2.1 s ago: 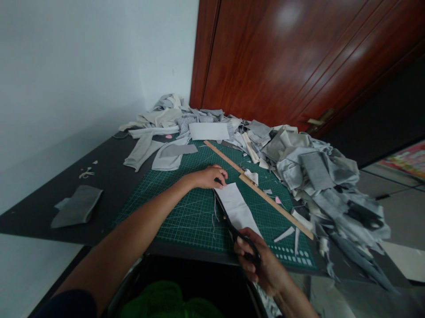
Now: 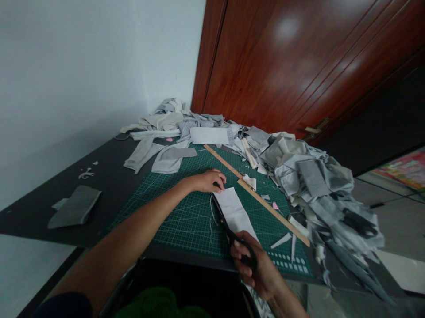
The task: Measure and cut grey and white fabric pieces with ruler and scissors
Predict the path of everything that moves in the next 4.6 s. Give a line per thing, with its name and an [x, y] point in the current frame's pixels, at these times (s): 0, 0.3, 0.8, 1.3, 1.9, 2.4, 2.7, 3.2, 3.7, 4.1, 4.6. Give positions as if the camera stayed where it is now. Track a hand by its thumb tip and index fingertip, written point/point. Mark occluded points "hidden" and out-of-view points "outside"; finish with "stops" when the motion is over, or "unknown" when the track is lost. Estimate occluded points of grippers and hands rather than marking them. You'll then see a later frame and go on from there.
black scissors: [229, 233] [230, 233] [229, 234] [232, 239] [237, 273] [218, 267] [252, 280] [288, 247] [321, 215] [303, 193] [335, 208]
white rectangular fabric piece: [235, 213] [235, 213] [235, 213] [234, 213] [236, 220] [232, 211] [224, 188] [224, 185] [223, 200] [224, 201] [227, 202]
left hand: [220, 193]/[223, 192] [220, 193]/[222, 192] [219, 193]/[222, 193] [219, 193]/[222, 192] [225, 198]/[227, 190] [221, 188]/[219, 187] [207, 175]/[207, 174] [221, 181]/[222, 169] [241, 217]/[231, 191] [249, 240]/[246, 206] [243, 249]/[247, 209]
right hand: [235, 239]/[238, 241] [236, 238]/[237, 239] [236, 240]/[237, 239] [233, 241]/[237, 239] [236, 288]/[237, 279] [209, 268]/[211, 263] [242, 277]/[235, 270] unknown

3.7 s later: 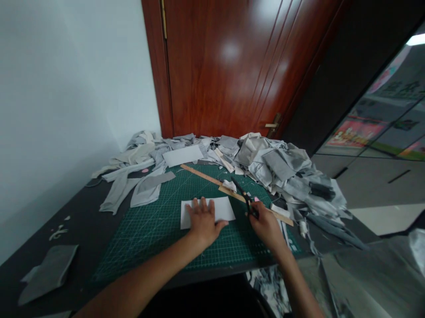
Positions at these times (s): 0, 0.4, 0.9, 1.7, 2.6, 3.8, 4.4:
black scissors: [247, 201] [253, 192] [263, 195] [270, 197] stops
white rectangular fabric piece: [208, 212] [208, 213] [210, 213] [203, 231] stops
light wooden ruler: [244, 201] [244, 201] [244, 201] [244, 201] [262, 200] [206, 236] [206, 235]
left hand: [228, 222]/[215, 201] [238, 242]/[231, 211] [235, 253]/[232, 213] [230, 277]/[219, 230] [234, 277]/[219, 230] [228, 266]/[217, 249] [229, 265]/[215, 248]
right hand: [250, 214]/[250, 207] [263, 204]/[256, 199] [272, 206]/[263, 200] [283, 205]/[277, 200] [265, 202]/[261, 201] [221, 237]/[213, 236] [220, 237]/[214, 235]

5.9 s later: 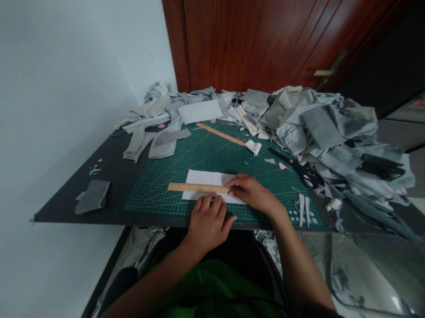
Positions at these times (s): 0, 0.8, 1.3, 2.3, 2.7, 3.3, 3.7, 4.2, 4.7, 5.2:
left hand: [234, 216]/[225, 204] [247, 228]/[226, 201] [220, 194]/[224, 190] [224, 198]/[220, 178] [224, 197]/[220, 179] unknown

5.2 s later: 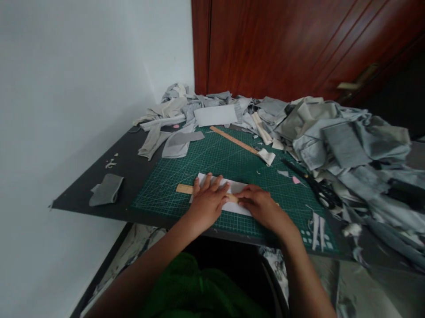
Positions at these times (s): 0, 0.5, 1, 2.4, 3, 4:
light wooden ruler: [227, 196] [224, 195] [225, 185] stops
right hand: [241, 202]/[231, 199] [243, 199]/[230, 197] [246, 192]/[233, 187] [292, 183]/[284, 177] [290, 182]/[284, 177] [289, 181]/[286, 177]

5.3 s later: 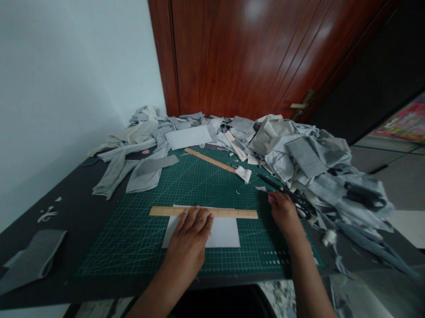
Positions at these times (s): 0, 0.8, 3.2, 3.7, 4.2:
pink tailor's chalk: [270, 196] [270, 196] hidden [176, 206] hidden
left hand: [202, 233]/[213, 218] [204, 233]/[214, 219] [232, 261]/[214, 218] [234, 268]/[213, 221] [235, 268]/[212, 221]
right hand: [272, 198]/[266, 194] [271, 199]/[266, 195] outside [176, 206]/[175, 212] [175, 208]/[176, 213]

